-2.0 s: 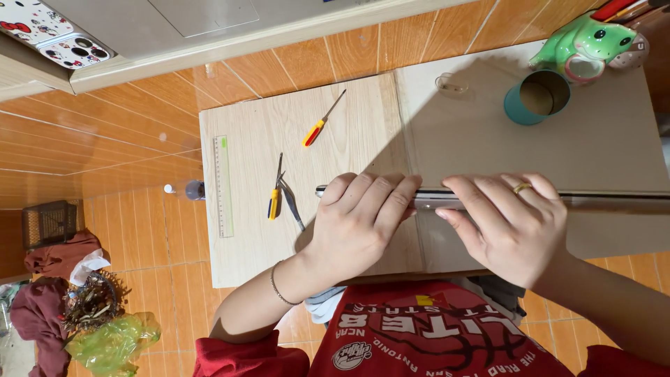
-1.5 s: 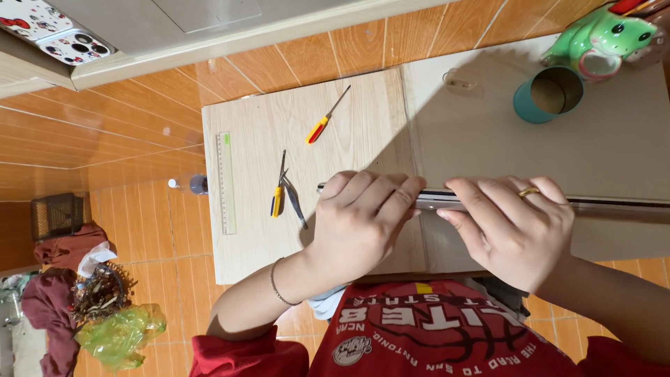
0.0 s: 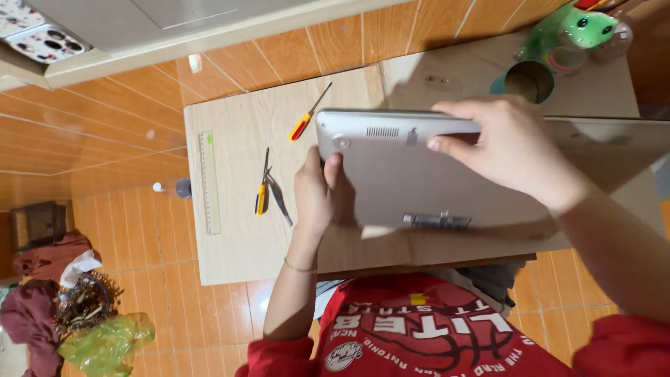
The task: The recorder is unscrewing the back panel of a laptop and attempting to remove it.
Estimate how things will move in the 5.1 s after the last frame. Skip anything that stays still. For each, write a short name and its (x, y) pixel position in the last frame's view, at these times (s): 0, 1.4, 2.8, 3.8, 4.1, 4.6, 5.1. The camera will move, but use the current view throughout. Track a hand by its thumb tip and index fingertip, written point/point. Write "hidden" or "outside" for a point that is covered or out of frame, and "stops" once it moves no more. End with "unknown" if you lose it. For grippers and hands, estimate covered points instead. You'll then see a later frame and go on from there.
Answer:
silver laptop: (476, 178) (443, 200) stops
yellow and red screwdriver: (307, 117) (308, 115) (353, 224) (315, 183) (307, 159) (318, 111) (317, 99)
small clear plastic screw box: (442, 82) (440, 79) (417, 202) (438, 104) (434, 97) stops
left hand: (337, 156)/(330, 161) (303, 138)/(301, 123) (368, 263)/(350, 248) (303, 188)/(303, 187) (296, 161)/(299, 163) (313, 114)/(317, 118) (314, 110)/(318, 113)
right hand: (433, 145)/(438, 109) (434, 98)/(448, 74) (423, 215)/(432, 191) (435, 117)/(443, 94) (433, 114)/(448, 83) (375, 108)/(376, 103) (373, 104)/(374, 100)

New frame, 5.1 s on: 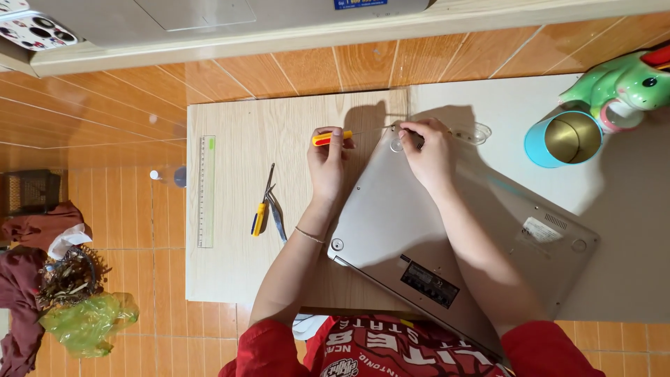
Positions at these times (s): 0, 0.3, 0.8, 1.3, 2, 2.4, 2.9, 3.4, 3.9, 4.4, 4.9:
yellow and red screwdriver: (345, 134) (346, 134) (347, 136) (345, 135) (339, 134) (331, 145) (359, 122) (383, 102) stops
left hand: (337, 130)/(341, 133) (338, 131)/(341, 134) (338, 132)/(341, 134) (334, 129)/(339, 133) (324, 127)/(331, 132) (329, 153)/(328, 143) (375, 121)/(360, 112) (399, 100)/(379, 97) stops
right hand: (401, 131)/(403, 127) (401, 131)/(403, 126) (401, 130)/(403, 126) (405, 134)/(421, 142) (401, 133)/(427, 144) stops

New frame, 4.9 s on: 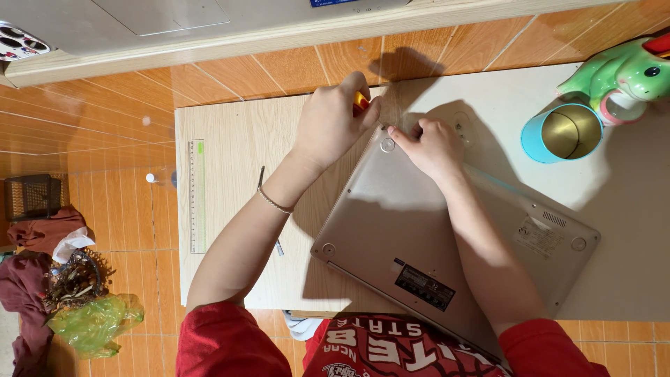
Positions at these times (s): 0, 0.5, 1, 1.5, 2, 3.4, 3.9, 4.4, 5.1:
yellow and red screwdriver: (363, 104) (361, 103) (354, 104) (329, 119) (330, 121) (334, 125) (334, 119) (338, 117) (333, 125)
left hand: (380, 101)/(362, 99) (375, 98)/(358, 98) (360, 89)/(348, 97) (320, 103)/(320, 117) (320, 106)/(321, 120) (323, 111)/(324, 123) (328, 119)/(328, 120) (332, 115)/(331, 117) (323, 123)/(326, 126)
right hand: (389, 133)/(420, 146) (389, 131)/(421, 146) (389, 132)/(420, 145) (392, 129)/(417, 145) (391, 129)/(418, 144) (389, 131)/(392, 127) (392, 131)/(394, 122) stops

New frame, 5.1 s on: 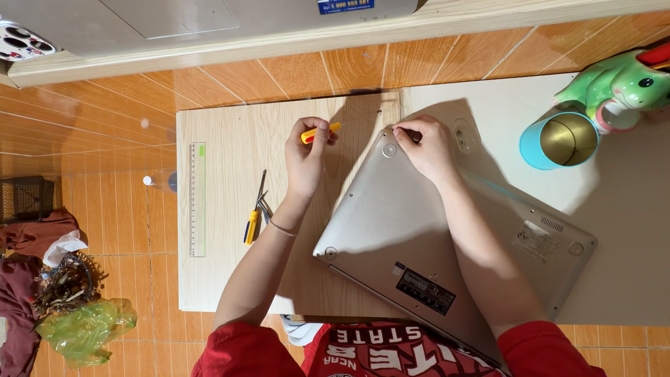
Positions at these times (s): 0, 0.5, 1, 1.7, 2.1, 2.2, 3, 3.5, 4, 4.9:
yellow and red screwdriver: (334, 127) (337, 148) (338, 147) (334, 149) (334, 150) (334, 149) (338, 146) (336, 149) (336, 149) hidden
left hand: (324, 125)/(326, 128) (327, 144)/(331, 147) (328, 145)/(331, 148) (325, 147)/(327, 148) (324, 148)/(327, 149) (325, 148)/(327, 149) (330, 146)/(330, 147) (330, 148)/(330, 150) (329, 147)/(329, 149) (382, 131)/(380, 122)

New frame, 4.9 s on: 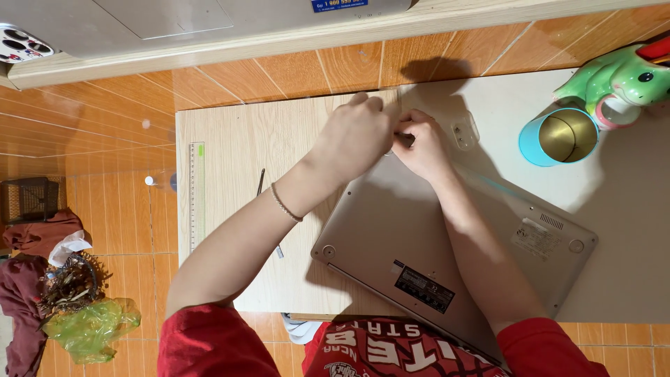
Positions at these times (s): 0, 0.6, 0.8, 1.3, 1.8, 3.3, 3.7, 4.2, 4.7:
left hand: (384, 128)/(382, 119) (398, 124)/(396, 122) (392, 120)/(389, 122) (408, 116)/(405, 111) (387, 134)/(388, 118) (386, 140)/(386, 121) (395, 137)/(407, 115) (394, 136)/(394, 133) (424, 120)/(409, 113)
right hand: (389, 137)/(394, 133) (392, 133)/(400, 119) (394, 132)/(401, 118) (395, 129)/(401, 121) (395, 129)/(400, 120) (394, 129)/(400, 120) (394, 131)/(399, 122) (393, 135)/(397, 119) (390, 126)/(395, 112)

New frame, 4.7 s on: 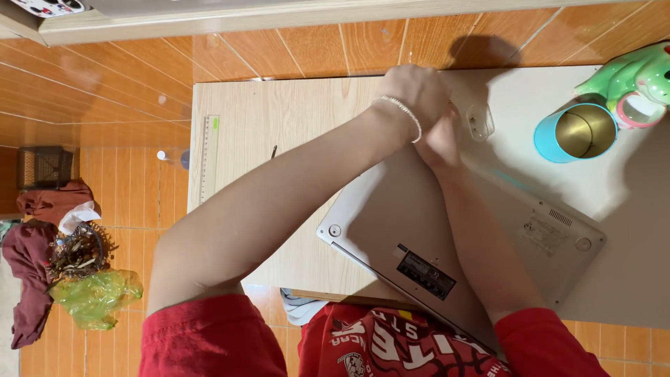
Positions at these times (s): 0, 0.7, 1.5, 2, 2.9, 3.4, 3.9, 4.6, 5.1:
silver laptop: (459, 228) (459, 228) (459, 228) (459, 228) (459, 228) (459, 228) (458, 245) (415, 242) (408, 233)
yellow and red screwdriver: hidden hidden hidden hidden hidden (335, 128) (363, 219) (317, 275) (321, 268)
left hand: (442, 107)/(426, 100) (415, 105)/(411, 100) (403, 128)/(412, 115) (392, 103)/(395, 104) (412, 112)/(416, 105) (336, 124)/(336, 117) (358, 210)/(352, 184) (326, 259)/(320, 234) (327, 255)/(321, 232)
right hand: (406, 113)/(412, 99) (405, 115)/(413, 111) (412, 110)/(415, 101) (413, 110)/(413, 112) (408, 109)/(415, 100) (435, 120)/(433, 107) (555, 288)/(589, 279) (491, 245)/(533, 217) (480, 231)/(517, 201)

